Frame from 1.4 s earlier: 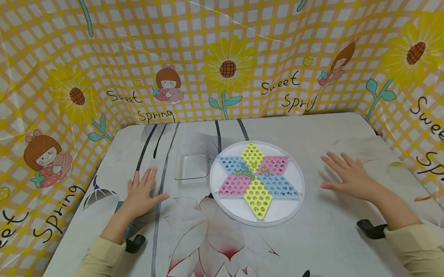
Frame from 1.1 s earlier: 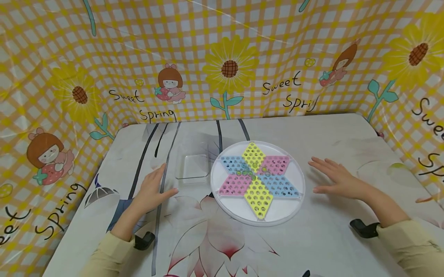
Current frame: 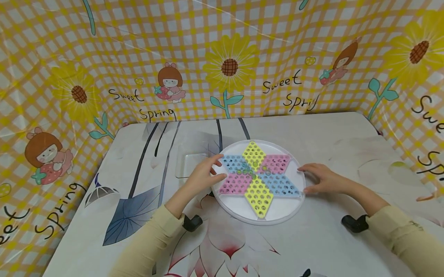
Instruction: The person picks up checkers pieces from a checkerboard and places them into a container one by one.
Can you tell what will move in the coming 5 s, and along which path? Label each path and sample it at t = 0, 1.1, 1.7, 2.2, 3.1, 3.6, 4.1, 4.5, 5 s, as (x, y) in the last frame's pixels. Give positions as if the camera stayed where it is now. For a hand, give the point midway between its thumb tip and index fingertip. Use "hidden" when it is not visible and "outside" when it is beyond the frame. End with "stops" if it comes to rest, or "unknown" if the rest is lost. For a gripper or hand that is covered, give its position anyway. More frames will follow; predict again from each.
yellow glass marble: (239, 172) (239, 172) (240, 171) (240, 170) (238, 160) (228, 151) (213, 144) (201, 143) (190, 147)
left hand: (237, 165) (252, 171) (252, 173) (253, 172) (251, 160) (242, 152) (227, 145) (216, 144) (205, 146)

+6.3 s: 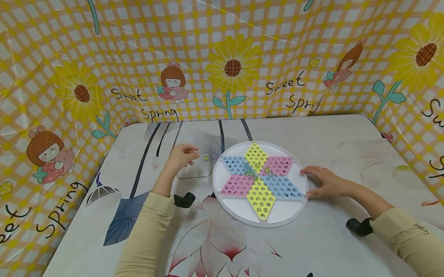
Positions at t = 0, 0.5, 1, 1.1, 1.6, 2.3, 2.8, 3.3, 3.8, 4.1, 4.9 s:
green glass marble: (247, 173) (247, 173) (247, 173) (247, 173) (247, 173) (246, 173) (246, 173) (246, 171) (244, 162) (240, 158) (220, 149)
left hand: (212, 151) (236, 156) (252, 164) (254, 167) (259, 173) (259, 174) (259, 174) (259, 172) (257, 163) (253, 158) (234, 149)

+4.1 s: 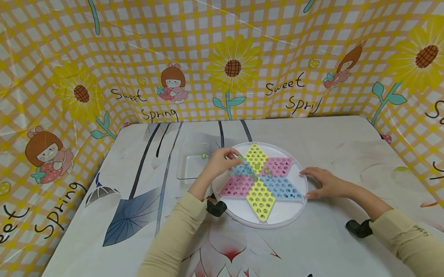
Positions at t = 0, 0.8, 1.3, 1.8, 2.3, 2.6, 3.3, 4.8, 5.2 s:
green glass marble: (240, 158) (220, 149) (208, 146) (195, 147) (186, 151) (184, 154) (191, 159) stops
left hand: (253, 159) (233, 149) (222, 147) (209, 147) (200, 150) (198, 153) (197, 155) (253, 161) (258, 164)

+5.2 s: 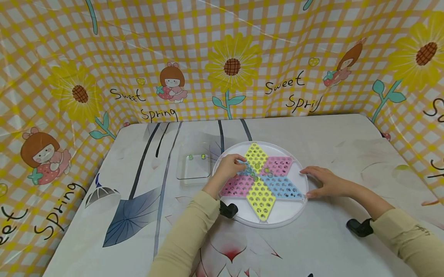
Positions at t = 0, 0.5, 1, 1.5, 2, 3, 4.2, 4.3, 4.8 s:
blue glass marble: (247, 167) (247, 167) (247, 166) (247, 165) (246, 160) (234, 151) (202, 148) (200, 148) (190, 150)
left hand: (258, 163) (259, 164) (259, 165) (258, 165) (258, 161) (247, 152) (216, 148) (214, 148) (205, 149)

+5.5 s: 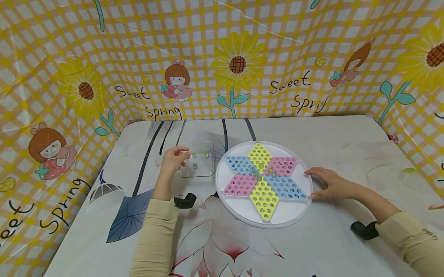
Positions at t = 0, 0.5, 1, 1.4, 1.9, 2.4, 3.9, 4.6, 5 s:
blue glass marble: (254, 171) (254, 171) (254, 171) (254, 171) (254, 171) (254, 171) (253, 169) (249, 163) (244, 156)
left hand: (202, 151) (217, 151) (245, 155) (259, 159) (265, 164) (265, 167) (265, 169) (262, 164) (256, 158)

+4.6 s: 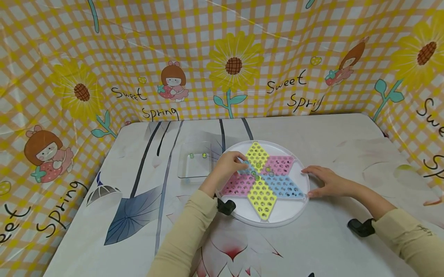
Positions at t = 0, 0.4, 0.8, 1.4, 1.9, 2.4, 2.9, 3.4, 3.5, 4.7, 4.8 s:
blue glass marble: (246, 162) (241, 156) (234, 151) (223, 147) (211, 146) (199, 146) (192, 149) (188, 151) (187, 152) hidden hidden
left hand: (259, 163) (254, 157) (248, 153) (237, 148) (225, 146) (213, 146) (206, 149) (202, 153) (201, 153) (221, 150) (226, 150)

